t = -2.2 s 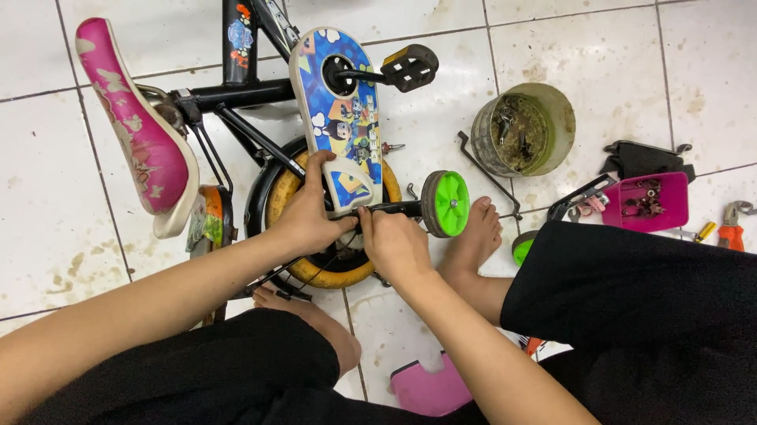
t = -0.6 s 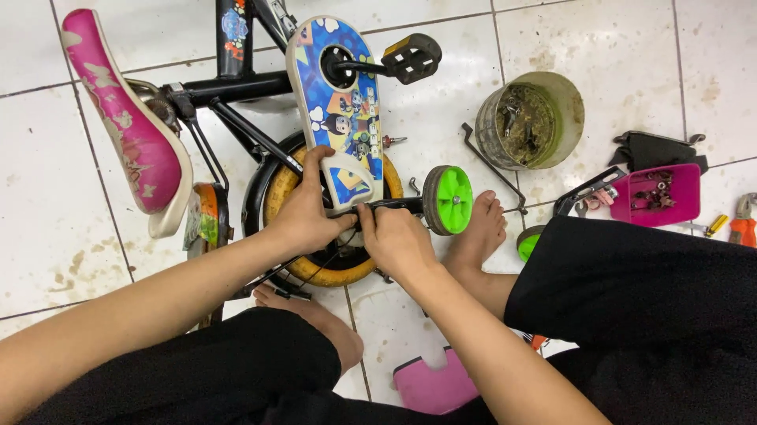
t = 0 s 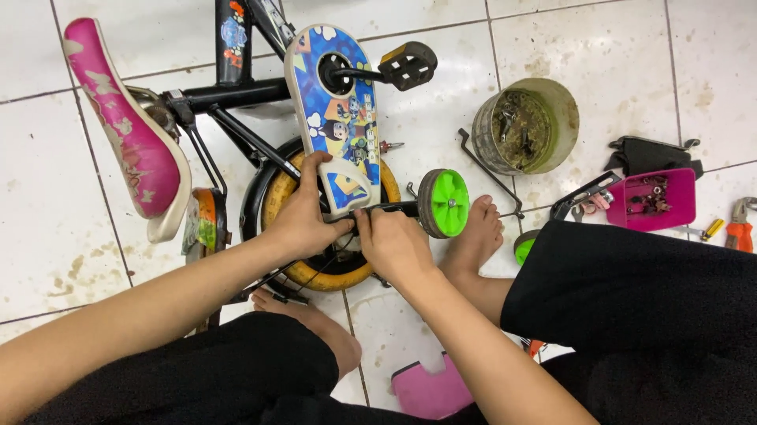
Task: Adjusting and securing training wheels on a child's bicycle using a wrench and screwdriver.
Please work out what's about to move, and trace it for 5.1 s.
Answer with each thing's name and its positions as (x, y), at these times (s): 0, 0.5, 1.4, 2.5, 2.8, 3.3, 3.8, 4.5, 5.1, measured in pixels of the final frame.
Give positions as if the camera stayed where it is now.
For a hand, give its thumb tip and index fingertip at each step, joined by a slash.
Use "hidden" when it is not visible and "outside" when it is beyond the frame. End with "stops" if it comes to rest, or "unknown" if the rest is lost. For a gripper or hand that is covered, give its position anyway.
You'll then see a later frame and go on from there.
right hand: (363, 213)/(375, 234) (365, 211)/(370, 222) (361, 215)/(372, 228) (367, 224)/(370, 216) (363, 215)/(371, 221) (358, 215)/(371, 227) stops

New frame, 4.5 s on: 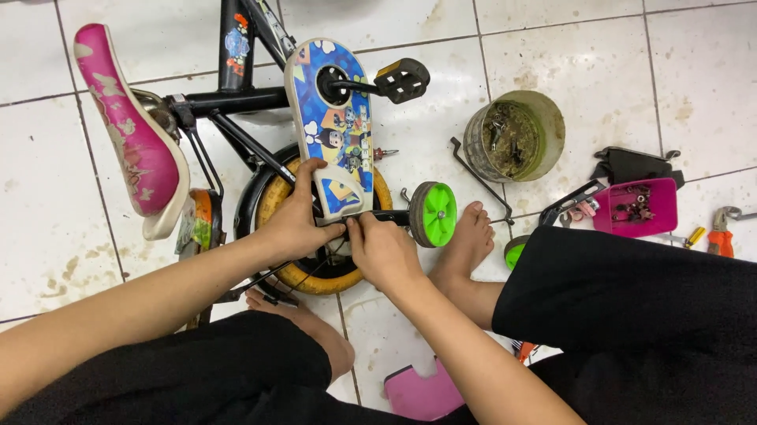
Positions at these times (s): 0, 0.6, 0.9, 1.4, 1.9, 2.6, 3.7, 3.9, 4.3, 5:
long steel offset ring wrench: hidden hidden hidden hidden hidden hidden (421, 315) (421, 315) (421, 315) (459, 234)
left hand: (345, 223)/(329, 163) (344, 220)/(327, 161) (342, 222)/(326, 162) (342, 223)/(327, 164) (342, 222)/(327, 164) (338, 222)/(325, 165) (333, 216)/(328, 163) (334, 217)/(329, 164) (325, 228)/(322, 181) (305, 239)/(331, 188)
right hand: (356, 221)/(363, 235) (353, 224)/(362, 233) (355, 220)/(362, 234) (353, 221)/(359, 236) (356, 229)/(361, 230) (355, 230)/(358, 225) (348, 218)/(365, 233) (348, 230)/(362, 248) (417, 268)/(431, 270) (456, 207)/(458, 205)

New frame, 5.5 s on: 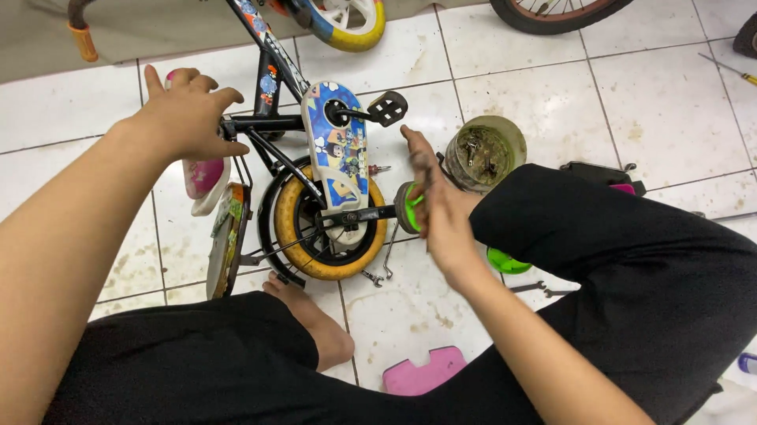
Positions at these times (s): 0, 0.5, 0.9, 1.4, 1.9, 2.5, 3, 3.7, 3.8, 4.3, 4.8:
long steel offset ring wrench: (426, 195) (380, 251) (375, 246) (380, 271) (406, 302) stops
shorter shiny offset ring wrench: (390, 250) (390, 250) (390, 250) (390, 250) (390, 250) (395, 246) (400, 274) (429, 293) (431, 294) (418, 274) (418, 278)
left hand: (244, 157)/(239, 104) (327, 221)/(307, 223) (322, 232)/(313, 227) (324, 230)/(314, 226) (331, 230)/(314, 223) (325, 237)/(310, 228) stops
right hand: (440, 186)/(412, 200) (376, 248)/(374, 257) (369, 247)/(367, 256) (370, 272)/(367, 279) (407, 297)/(413, 298) (393, 263)/(403, 261) (432, 300)/(418, 300) (426, 304)/(427, 302) (428, 306)/(427, 304) (415, 294)/(416, 292) (403, 304)/(402, 306)

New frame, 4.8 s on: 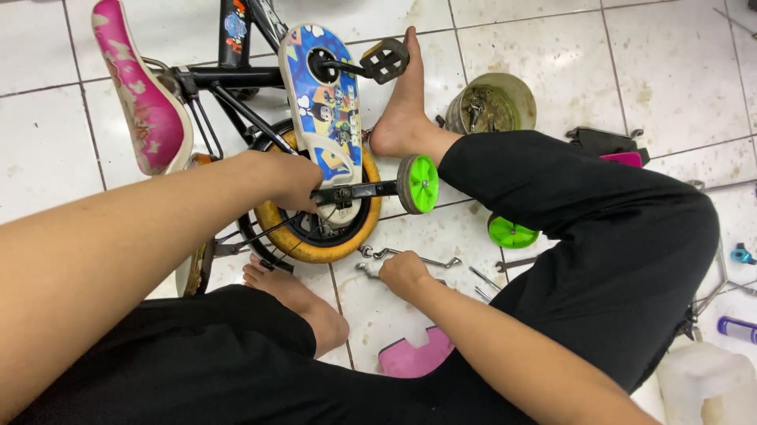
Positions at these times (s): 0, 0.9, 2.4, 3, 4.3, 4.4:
long steel offset ring wrench: (400, 279) (404, 277) (362, 261) (426, 274) hidden hidden
right hand: (398, 277)/(396, 278) (409, 280)/(399, 291) (355, 238)/(350, 235) (411, 282)/(411, 278) (401, 30)/(391, 32) (376, 17)/(368, 28)

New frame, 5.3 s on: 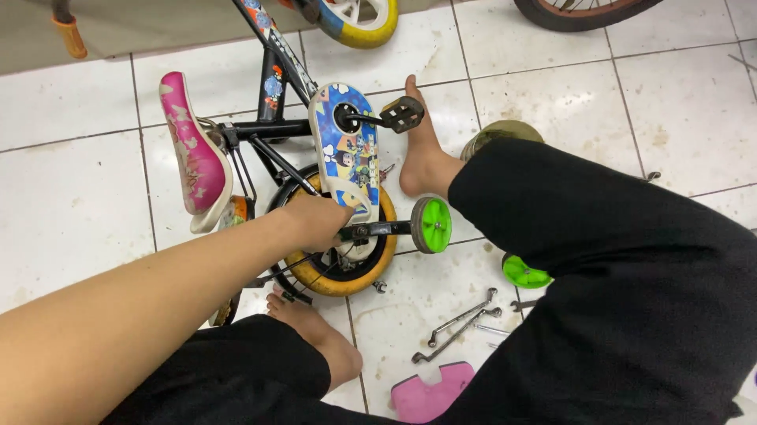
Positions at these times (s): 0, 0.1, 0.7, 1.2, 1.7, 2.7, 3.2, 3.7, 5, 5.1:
dark ring wrench: hidden hidden (400, 266) hidden hidden hidden (377, 298) (398, 280) (361, 298) (385, 295)
left hand: (335, 243)/(337, 227) (337, 244)/(331, 231) (334, 250)/(333, 232) (342, 250)/(331, 234) (339, 248)/(326, 241) (333, 244)/(321, 243) (333, 243)/(321, 242) stops
right hand: (415, 73)/(411, 100) (428, 76)/(417, 102) (441, 81)/(420, 93) unknown

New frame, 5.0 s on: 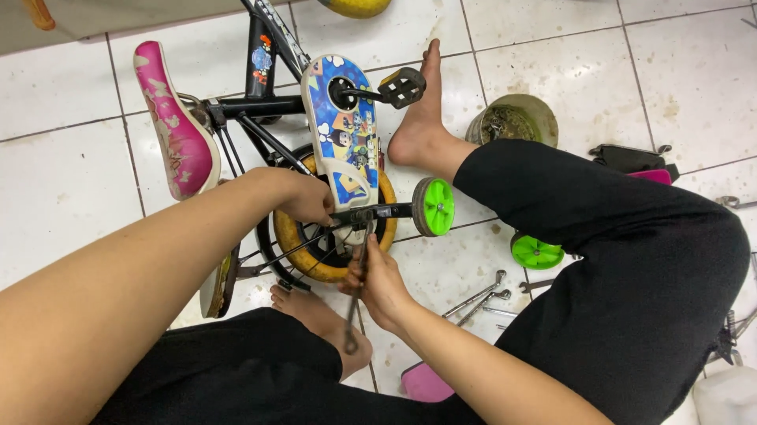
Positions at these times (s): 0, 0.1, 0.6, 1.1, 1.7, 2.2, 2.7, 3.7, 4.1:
dark ring wrench: (358, 283) (383, 279) (396, 260) (392, 264) (380, 273) (392, 258) (327, 279) (395, 257) (400, 248)
left hand: (323, 225)/(317, 222) (323, 224)/(316, 221) (316, 222)/(314, 221) (321, 225)/(319, 220) (319, 220)/(318, 215) (321, 227)/(303, 225) stops

